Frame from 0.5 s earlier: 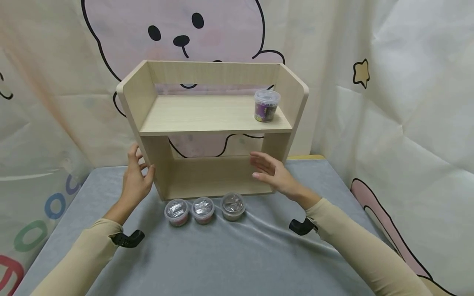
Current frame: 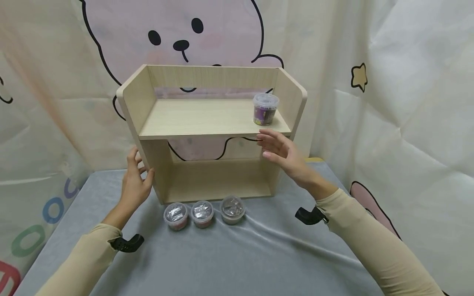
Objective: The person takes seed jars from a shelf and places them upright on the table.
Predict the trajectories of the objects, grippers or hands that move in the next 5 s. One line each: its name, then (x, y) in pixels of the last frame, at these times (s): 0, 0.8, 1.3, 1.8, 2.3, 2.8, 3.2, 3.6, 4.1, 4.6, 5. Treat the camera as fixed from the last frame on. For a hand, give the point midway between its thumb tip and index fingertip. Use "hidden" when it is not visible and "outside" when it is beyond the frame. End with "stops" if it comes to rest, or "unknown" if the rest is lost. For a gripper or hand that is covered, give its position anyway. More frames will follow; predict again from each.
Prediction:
clear seed jar with purple label: (265, 109) (265, 109) (265, 109) (263, 109) (262, 111) (261, 117) (261, 126) (263, 134) (261, 150) (263, 166) (265, 175)
right hand: (265, 142) (283, 109) (274, 97) (267, 98) (266, 99) (265, 107) (266, 115) (268, 125) (265, 143) (266, 161) (269, 171)

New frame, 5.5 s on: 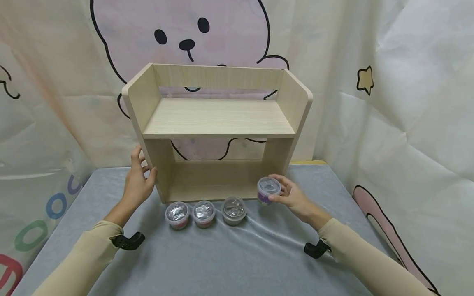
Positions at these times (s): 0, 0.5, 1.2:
clear seed jar with purple label: (268, 190) (268, 201) (268, 208)
right hand: (272, 188) (272, 198) (271, 206)

